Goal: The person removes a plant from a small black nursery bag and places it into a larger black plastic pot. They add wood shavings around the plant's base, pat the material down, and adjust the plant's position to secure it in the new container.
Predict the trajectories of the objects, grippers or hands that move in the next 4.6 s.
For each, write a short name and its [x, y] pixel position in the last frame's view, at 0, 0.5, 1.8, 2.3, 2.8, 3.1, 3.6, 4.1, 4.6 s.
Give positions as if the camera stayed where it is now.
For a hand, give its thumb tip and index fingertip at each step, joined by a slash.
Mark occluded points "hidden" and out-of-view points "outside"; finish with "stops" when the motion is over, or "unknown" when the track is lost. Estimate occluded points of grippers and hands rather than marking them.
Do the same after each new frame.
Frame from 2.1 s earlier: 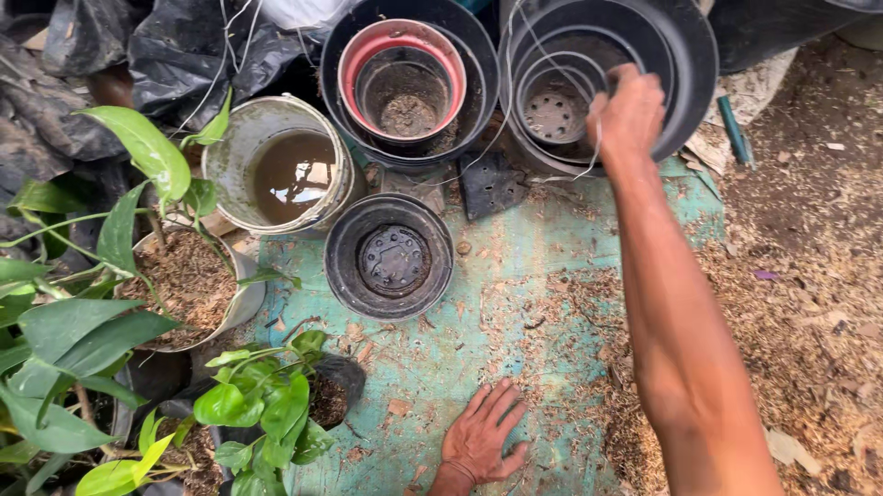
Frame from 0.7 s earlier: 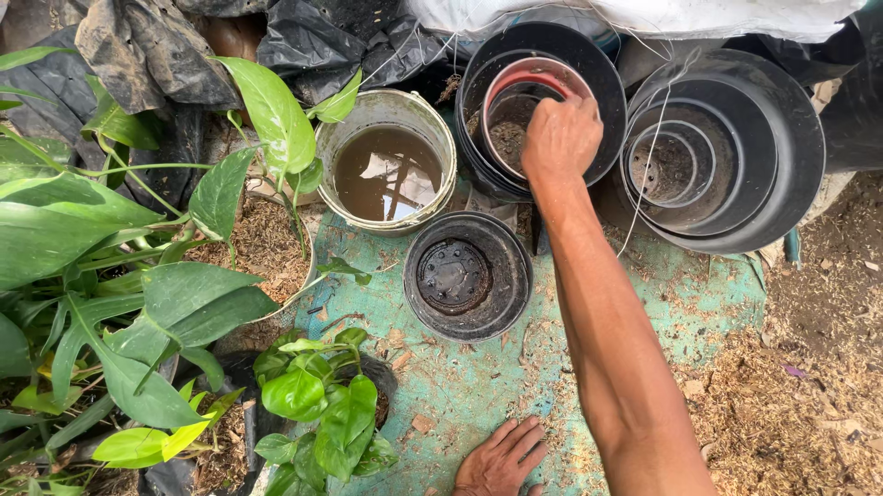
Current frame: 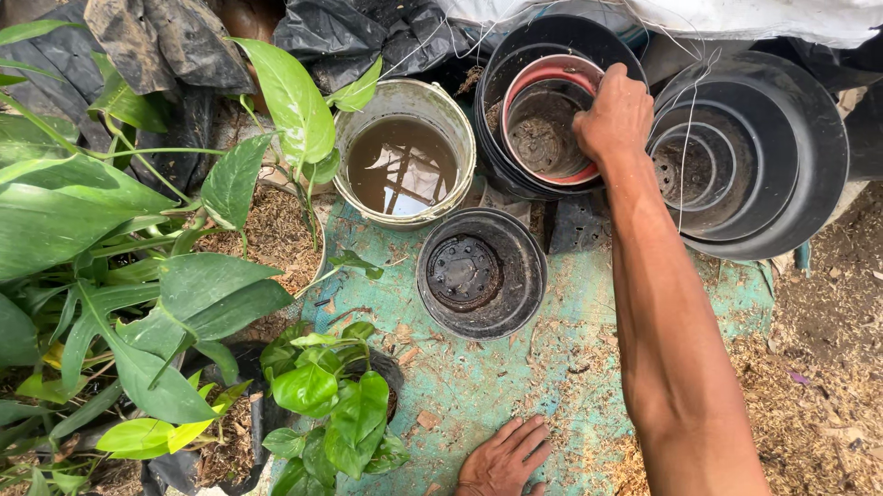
small black plastic pot: [548, 128] [573, 117] outside [674, 471] [691, 458] [682, 465] [667, 448] outside outside
red-lined plastic pot: [556, 118] [540, 144] stops
left hand: [559, 486]/[559, 435] [550, 492]/[554, 438] outside [643, 474]/[639, 444] [650, 469]/[643, 447] [648, 475]/[640, 451] [634, 456]/[627, 442] outside/[630, 486] outside/[625, 480]
right hand: [580, 113]/[612, 81] [614, 82]/[616, 60] outside outside/[556, 489] outside/[633, 487] [579, 434]/[601, 405] outside outside outside

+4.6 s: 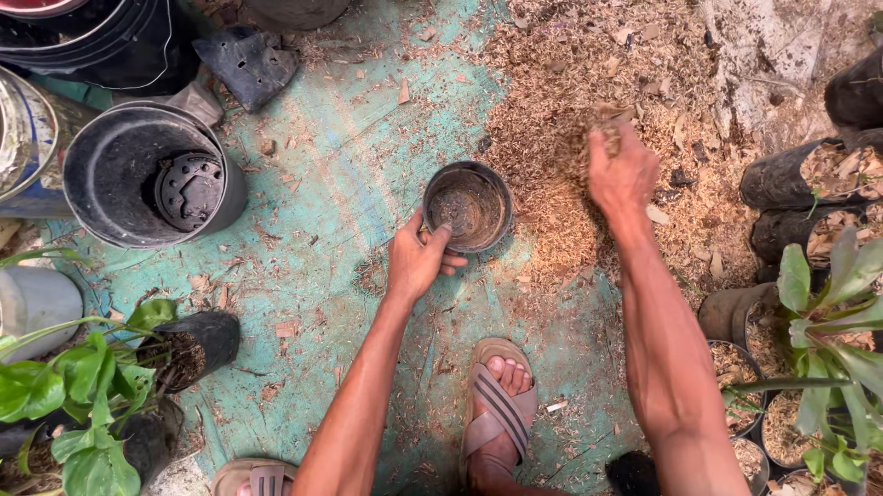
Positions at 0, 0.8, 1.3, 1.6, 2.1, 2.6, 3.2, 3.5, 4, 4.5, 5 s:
green leafy plant with root ball: [90, 386] [90, 386] [90, 386] [90, 386] [90, 386] [166, 395] outside outside hidden hidden outside
small black nursery bag: [200, 346] [200, 346] [200, 346] [200, 346] [200, 346] [228, 323] [626, 126] outside outside outside [663, 69]
left hand: [444, 229]/[421, 201] [431, 227]/[413, 194] [438, 227]/[418, 196] [433, 227]/[410, 205] [242, 336]/[264, 326] [224, 355]/[220, 340] [548, 144]/[517, 135] [755, 74]/[684, 37] outside outside [694, 4]/outside
right hand: [597, 135]/[608, 126] [649, 118]/[641, 120] [548, 132]/[534, 144] [569, 112]/[578, 108] [523, 134]/[524, 136] [450, 205]/[456, 202] [656, 58]/[561, 50] outside outside outside [696, 13]/[668, 9]

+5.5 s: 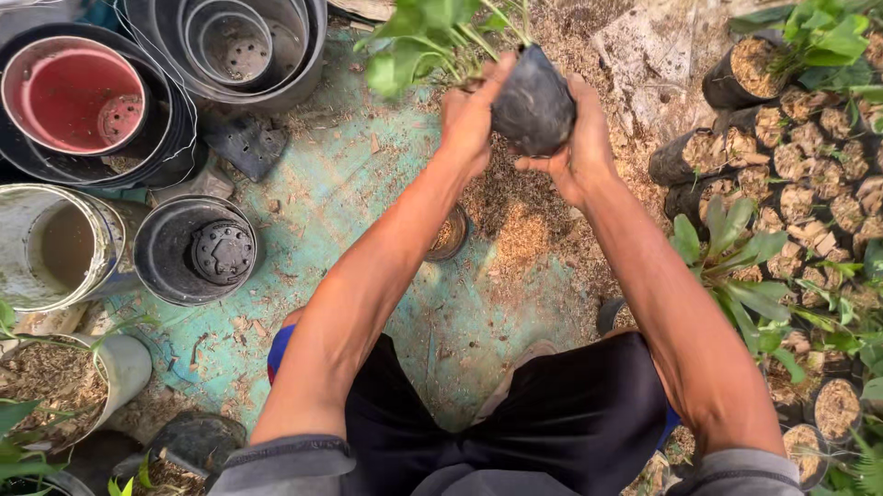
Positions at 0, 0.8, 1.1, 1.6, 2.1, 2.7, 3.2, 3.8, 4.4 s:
green leafy plant with root ball: [455, 41] [450, 40] [450, 52] [459, 65] [467, 71] [433, 95] [457, 102] [406, 116] [564, 180]
small black nursery bag: [531, 103] [539, 83] [533, 87] [542, 88] [561, 95] [666, 78] [692, 11] hidden hidden
left hand: [503, 68]/[505, 70] [503, 64]/[524, 70] [492, 68]/[516, 68] [502, 76]/[524, 67] [507, 86]/[523, 70] [445, 89]/[455, 73] [468, 90]/[460, 108] [442, 94]/[445, 121] [555, 216]/[555, 198]
right hand: [575, 81]/[527, 90] [580, 83]/[562, 65] [572, 108]/[569, 68] [580, 92]/[595, 78] [610, 96]/[622, 89] [749, 64]/[755, 55] [719, 35]/[723, 16] [259, 63]/[262, 7] [531, 231]/[557, 194]

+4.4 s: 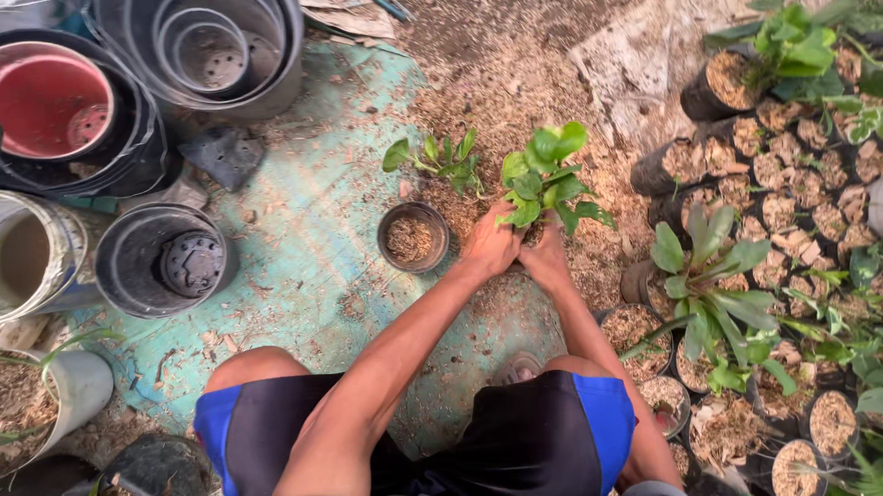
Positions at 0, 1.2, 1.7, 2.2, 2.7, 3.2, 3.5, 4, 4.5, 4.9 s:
small black plastic pot: [413, 237] [413, 237] [413, 237] [398, 230] [402, 227] [405, 229] [410, 228] [403, 206] [326, 181] [286, 192]
red-lined plastic pot: [51, 103] [51, 103] [51, 103] [51, 103] [28, 95] [12, 107] [9, 106] [10, 119] [46, 147] [46, 147]
green leafy plant with root ball: [538, 186] [567, 231] stops
left hand: [530, 222]/[529, 204] [211, 237]/[202, 220] [124, 246]/[120, 238] outside [59, 140]/[53, 129] outside [4, 139]/[5, 134] [58, 159]/[59, 140] [268, 333]/[263, 321] [237, 362]/[235, 354]
right hand: [506, 239]/[533, 201] [549, 317]/[587, 284] [540, 240]/[550, 200] [406, 255]/[401, 229] [406, 276]/[400, 248] [413, 269]/[406, 249] [422, 274]/[412, 249] [427, 244]/[407, 232] [358, 195]/[344, 190] [316, 215]/[301, 211]

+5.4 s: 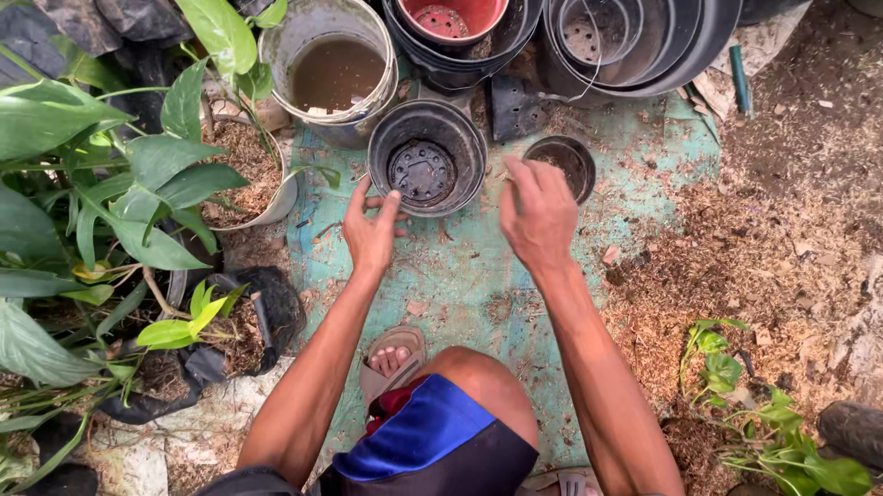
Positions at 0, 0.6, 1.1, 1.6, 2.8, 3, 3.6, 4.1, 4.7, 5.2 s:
larger black plastic pot: [426, 157] [433, 183] [544, 163] [526, 252] [465, 192] stops
larger black plastic pot with chipped rim: hidden hidden [418, 173] [381, 184] [692, 278] [685, 301] [641, 309] [643, 317] [655, 320] [668, 309]
left hand: [394, 195]/[368, 173] [380, 206]/[368, 187] [394, 207]/[369, 186] [337, 224]/[334, 193] [612, 249]/[646, 216] [645, 253]/[663, 232] [589, 274]/[603, 250] [592, 284]/[599, 262] [605, 288]/[610, 261] [623, 277]/[624, 255]
right hand: [508, 187]/[510, 162] [480, 166]/[487, 162] [598, 183]/[611, 169] [582, 254]/[579, 229] [720, 328]/[714, 309] [685, 348]/[707, 312] [692, 380]/[718, 372] [654, 393]/[663, 391] [666, 345]/[746, 325] [779, 343]/[800, 332]

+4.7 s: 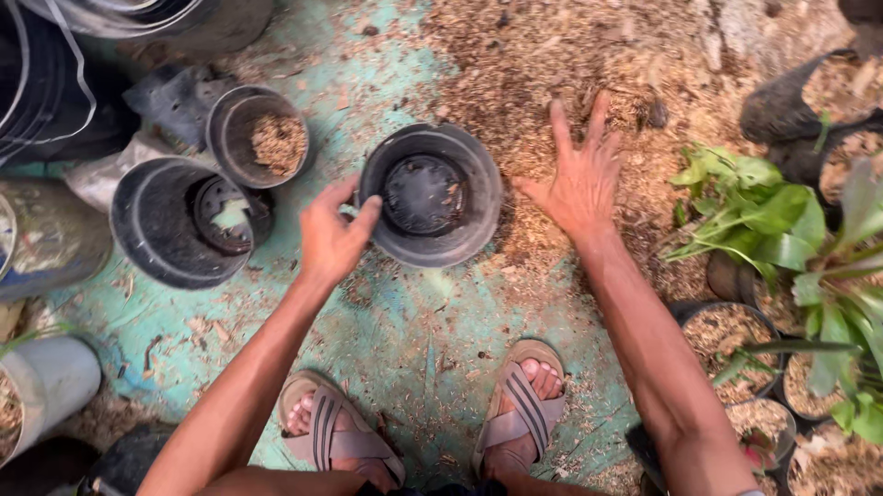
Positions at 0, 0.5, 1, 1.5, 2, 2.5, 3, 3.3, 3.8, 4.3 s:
larger black plastic pot with chipped rim: [430, 194] [423, 176] [418, 179] [418, 183] [427, 182] [426, 193] stops
green leafy plant with root ball: [724, 220] [724, 220] [724, 220] [724, 220] [724, 220] [724, 220] [676, 238] [667, 225] [739, 141] [606, 178]
left hand: [375, 201]/[362, 168] [369, 178]/[362, 151] [371, 180]/[360, 146] [363, 183]/[356, 154] [372, 191]/[365, 160] [359, 200]/[342, 169] [411, 223]/[413, 187] [432, 242]/[439, 208] [502, 300]/[516, 269] [559, 231]/[553, 163]
right hand: [523, 186]/[565, 103] [579, 102]/[597, 68] [415, 177]/[431, 101] [518, 243]/[537, 210] [438, 185]/[424, 160] [514, 260]/[518, 233] [605, 254]/[670, 264] [631, 246]/[675, 243] [679, 195]/[740, 124] [570, 245]/[613, 192]

